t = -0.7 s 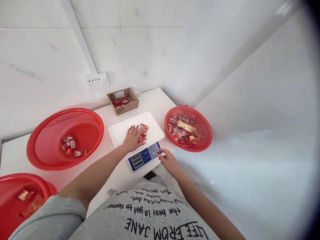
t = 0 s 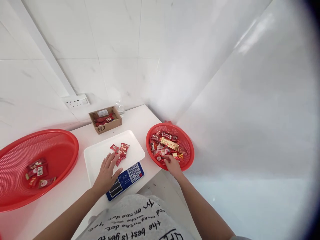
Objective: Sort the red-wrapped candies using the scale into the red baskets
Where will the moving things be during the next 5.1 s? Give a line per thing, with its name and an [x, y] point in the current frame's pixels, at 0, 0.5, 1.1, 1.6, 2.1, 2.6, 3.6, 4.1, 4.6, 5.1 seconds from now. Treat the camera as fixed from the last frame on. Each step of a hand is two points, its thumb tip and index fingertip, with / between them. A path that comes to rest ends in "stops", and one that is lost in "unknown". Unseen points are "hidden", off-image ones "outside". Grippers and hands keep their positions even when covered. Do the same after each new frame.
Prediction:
long pink and white candy bar: hidden hidden [153, 150] [137, 169] [139, 174] [138, 171] [170, 152] [163, 152] [165, 150] [165, 150]
small red square candy packet: hidden hidden hidden hidden hidden hidden hidden hidden [164, 153] [172, 148]
left hand: [120, 167]/[119, 153] [116, 171]/[113, 159] [134, 163]/[134, 158] [133, 174]/[132, 177] [132, 172]/[133, 177] [129, 168]/[130, 178] [131, 173]/[128, 181] [132, 175]/[130, 182] stops
right hand: [164, 159]/[162, 156] [160, 151]/[159, 150] [158, 153]/[155, 150] [145, 166]/[144, 160] [144, 172]/[144, 180] [142, 170]/[145, 177] [171, 152]/[171, 156] [157, 157]/[157, 152] [158, 156]/[157, 153] [172, 152]/[171, 150]

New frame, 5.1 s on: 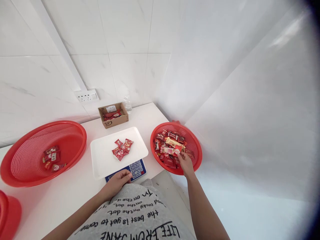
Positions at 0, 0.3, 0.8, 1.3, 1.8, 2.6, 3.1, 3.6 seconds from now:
pink-red candy pouch: hidden hidden [164, 155] [164, 155] [165, 158] [165, 157] [165, 154] [137, 175]
left hand: [134, 173]/[131, 180] [134, 174]/[131, 180] [133, 174]/[130, 181] [134, 174]/[131, 181] [133, 175]/[131, 181] [133, 175]/[130, 182] [133, 175]/[132, 181] [137, 169]/[137, 175]
right hand: [177, 153]/[176, 151] [169, 166]/[168, 159] [165, 162]/[165, 162] [162, 164]/[163, 164] [169, 158]/[166, 158] [165, 158]/[164, 160] [165, 156]/[164, 157] [138, 177]/[141, 182]

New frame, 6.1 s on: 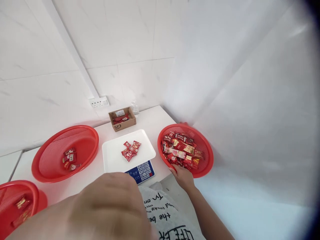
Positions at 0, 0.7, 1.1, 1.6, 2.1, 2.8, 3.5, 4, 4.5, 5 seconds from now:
red candy with checkered ends: hidden hidden hidden hidden hidden hidden [179, 156] [165, 159] [146, 179] [146, 176]
left hand: [114, 238]/[128, 229] [136, 171]/[136, 179] [135, 171]/[135, 179] [137, 173]/[137, 179] [136, 176]/[136, 181] [139, 180]/[139, 183] [141, 180]/[141, 183] [144, 175]/[144, 179] [145, 176]/[142, 186] [146, 171]/[142, 181]
right hand: [170, 168]/[171, 165] [174, 156]/[171, 147] [171, 164]/[170, 160] [168, 162]/[169, 157] [168, 162]/[169, 160] [173, 155]/[171, 157] [179, 154]/[181, 152] [168, 155]/[169, 158] [149, 169]/[150, 180] [148, 168]/[149, 180]

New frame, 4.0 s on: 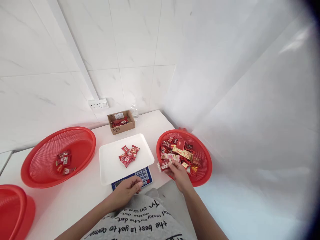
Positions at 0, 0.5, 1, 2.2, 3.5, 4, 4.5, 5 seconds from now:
red candy with checkered ends: [164, 166] [144, 187] [145, 185] [145, 179] hidden hidden hidden hidden
left hand: [142, 183]/[142, 188] [144, 185]/[140, 195] [145, 180]/[140, 190] stops
right hand: [168, 163]/[169, 166] [148, 177]/[149, 189] [147, 176]/[147, 189] [149, 178]/[147, 188] [182, 172]/[182, 176] [181, 173]/[185, 160] [186, 160]/[186, 157] [190, 152]/[191, 147]

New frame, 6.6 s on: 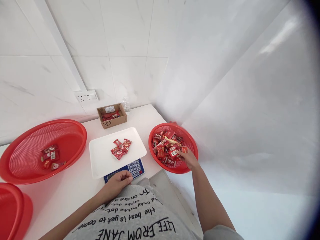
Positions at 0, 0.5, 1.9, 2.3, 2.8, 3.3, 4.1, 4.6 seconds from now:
small orange-red candy: [183, 150] [186, 148] [173, 155] [170, 152] [151, 153] [167, 159] stops
dark red wrapped candy: hidden hidden [167, 159] [163, 152] [125, 153] stops
left hand: [134, 177]/[132, 181] [134, 177]/[131, 181] [123, 168]/[125, 161] [118, 171]/[119, 161] [118, 167]/[118, 158] [129, 157]/[128, 146] [121, 149]/[118, 140] [51, 165]/[23, 168]
right hand: [177, 150]/[179, 147] [179, 148]/[181, 146] [169, 156]/[169, 153] [164, 152]/[165, 148] [147, 153]/[147, 147] [166, 159]/[166, 154] stops

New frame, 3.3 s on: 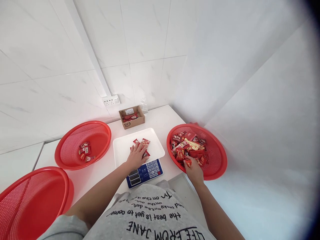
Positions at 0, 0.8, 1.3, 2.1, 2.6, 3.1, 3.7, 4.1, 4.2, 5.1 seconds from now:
red plastic mesh basket: [83, 145] [83, 145] [83, 145] [78, 157] [61, 187] outside stops
red plastic mesh basket: [31, 204] [31, 204] [31, 204] [31, 204] [31, 204] [54, 149] [75, 143] [81, 142] stops
red patterned candy packets: [139, 151] [138, 148] [135, 151] [135, 151] [135, 151] [135, 151] [135, 151] [136, 150] [137, 149] [105, 138]
left hand: [148, 157]/[147, 145] [140, 148]/[138, 140] [87, 158]/[69, 157] [58, 175]/[42, 176] [47, 184]/[44, 175] [46, 190]/[63, 172] [91, 162]/[96, 155] [140, 158]/[137, 142] [142, 159]/[139, 142] [105, 138]/[105, 137]

